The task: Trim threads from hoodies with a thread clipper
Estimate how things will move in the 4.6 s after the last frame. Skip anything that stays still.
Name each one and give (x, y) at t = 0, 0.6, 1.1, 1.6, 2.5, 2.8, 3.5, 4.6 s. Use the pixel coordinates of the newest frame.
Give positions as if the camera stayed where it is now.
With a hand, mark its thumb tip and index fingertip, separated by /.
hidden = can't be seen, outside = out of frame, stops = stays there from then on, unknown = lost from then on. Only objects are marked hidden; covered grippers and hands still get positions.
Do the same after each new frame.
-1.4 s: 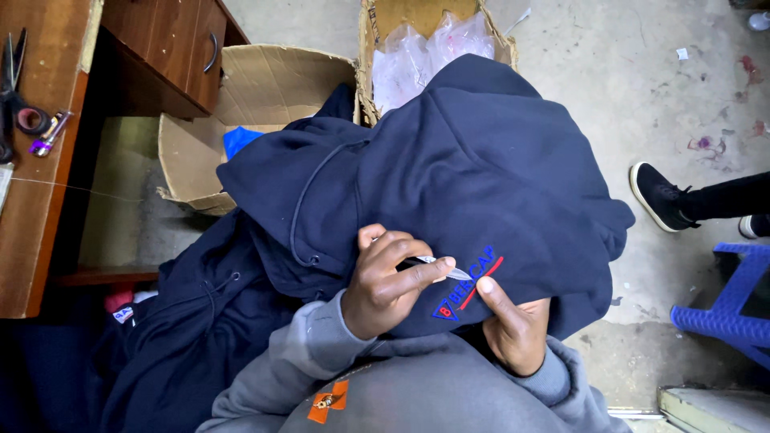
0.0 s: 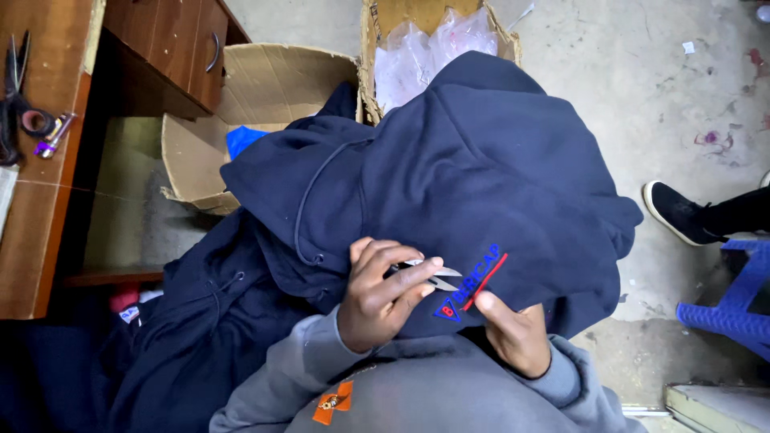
left hand: (430, 282)/(440, 263) (438, 291)/(443, 270) (436, 285)/(444, 274) (439, 277)/(444, 268) (432, 305)/(442, 288) (437, 300)/(447, 291) (435, 293)/(449, 290) (465, 270)/(477, 250)
right hand: (481, 295)/(482, 249) (491, 282)/(523, 234) (491, 282)/(516, 235) (488, 280)/(507, 235) (482, 283)/(498, 242) (486, 279)/(506, 243) (484, 279)/(495, 252) (494, 283)/(511, 242)

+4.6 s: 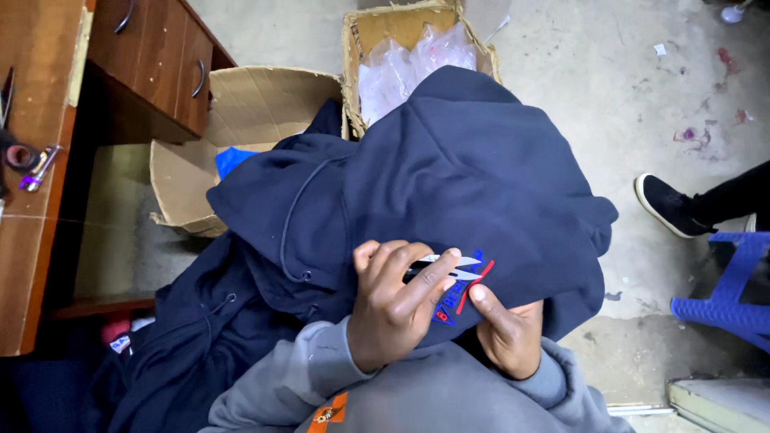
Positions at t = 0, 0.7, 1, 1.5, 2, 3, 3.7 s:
left hand: (447, 275)/(455, 255) (447, 275)/(460, 257) (446, 265)/(455, 258) (446, 269)/(457, 257) (440, 274)/(450, 263) (453, 277)/(460, 261) (429, 260)/(440, 240)
right hand: (477, 286)/(492, 245) (474, 286)/(495, 250) (471, 290)/(492, 250) (468, 292)/(493, 249) (471, 289)/(484, 258) (469, 290)/(480, 261) (472, 289)/(487, 249)

